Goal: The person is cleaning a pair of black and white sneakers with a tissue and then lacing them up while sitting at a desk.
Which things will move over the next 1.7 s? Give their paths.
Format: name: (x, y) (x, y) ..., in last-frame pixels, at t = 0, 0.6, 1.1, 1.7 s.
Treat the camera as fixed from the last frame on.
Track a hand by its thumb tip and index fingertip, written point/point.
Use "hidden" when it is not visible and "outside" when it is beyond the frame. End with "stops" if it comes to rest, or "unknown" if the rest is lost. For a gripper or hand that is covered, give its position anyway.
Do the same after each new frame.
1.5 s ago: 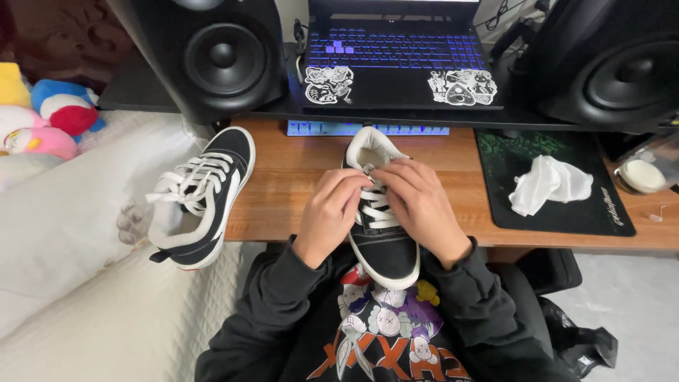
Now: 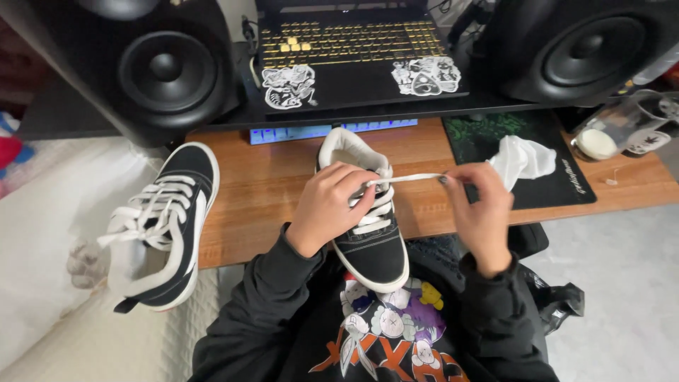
white shoelace: (401, 178) (382, 193) (384, 187) (378, 191)
left hand: (375, 184)/(376, 181) (375, 195)/(376, 188) (379, 192)/(380, 186) (364, 196)/(377, 172)
right hand: (445, 177)/(447, 176) (397, 193)/(395, 189) (415, 183)/(407, 175) (389, 192)/(387, 183)

